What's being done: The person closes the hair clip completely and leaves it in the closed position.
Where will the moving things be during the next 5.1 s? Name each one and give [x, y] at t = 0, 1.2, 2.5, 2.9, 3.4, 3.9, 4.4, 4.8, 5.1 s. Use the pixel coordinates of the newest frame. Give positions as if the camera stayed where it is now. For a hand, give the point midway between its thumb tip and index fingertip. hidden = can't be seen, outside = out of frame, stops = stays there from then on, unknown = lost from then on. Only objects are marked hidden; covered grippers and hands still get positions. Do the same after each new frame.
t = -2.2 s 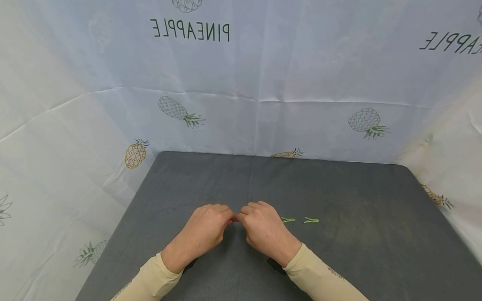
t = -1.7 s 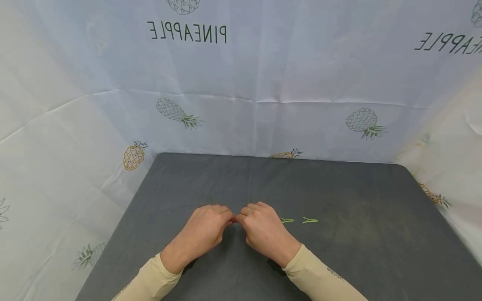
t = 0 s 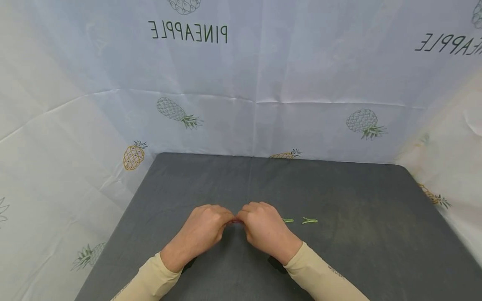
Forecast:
left hand: [231, 226] [233, 224] [257, 222] stops
right hand: [240, 225] [246, 225] [265, 222] [261, 221] [264, 221] stops

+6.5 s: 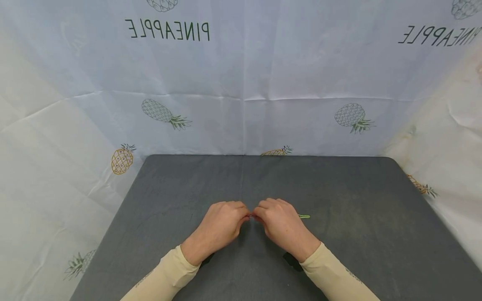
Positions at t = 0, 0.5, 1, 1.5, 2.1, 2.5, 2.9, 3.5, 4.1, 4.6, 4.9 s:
left hand: [248, 221] [248, 221] [249, 222] [250, 222] [250, 222] [249, 223] [251, 225] [250, 223] [252, 224] [254, 221] [267, 222]
right hand: [254, 221] [254, 221] [254, 222] [254, 222] [255, 224] [254, 224] [256, 224] [255, 225] [270, 223] [279, 224] [282, 223]

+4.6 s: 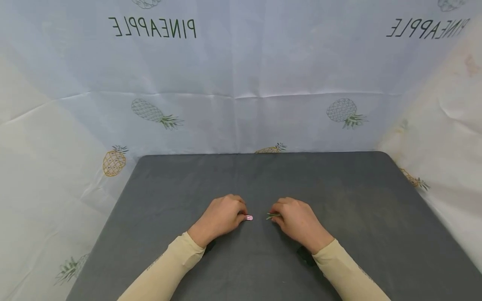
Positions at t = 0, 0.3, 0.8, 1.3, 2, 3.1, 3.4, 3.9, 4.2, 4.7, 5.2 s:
left hand: [248, 220] [261, 220] [270, 220] [265, 222] [267, 223] [268, 219] stops

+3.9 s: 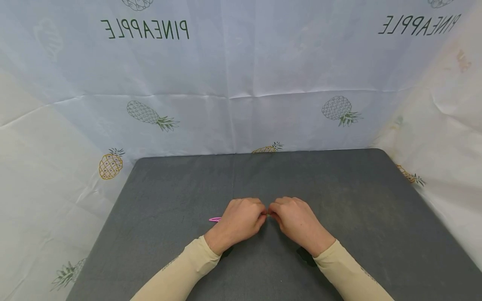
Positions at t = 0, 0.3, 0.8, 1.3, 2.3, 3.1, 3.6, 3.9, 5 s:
left hand: [264, 220] [263, 219] [265, 217] [265, 217] [265, 217] [266, 218] [265, 222] [264, 220] [290, 217]
right hand: [272, 218] [273, 218] [272, 217] [272, 216] [270, 216] [269, 221] [273, 222] [278, 221] [299, 216]

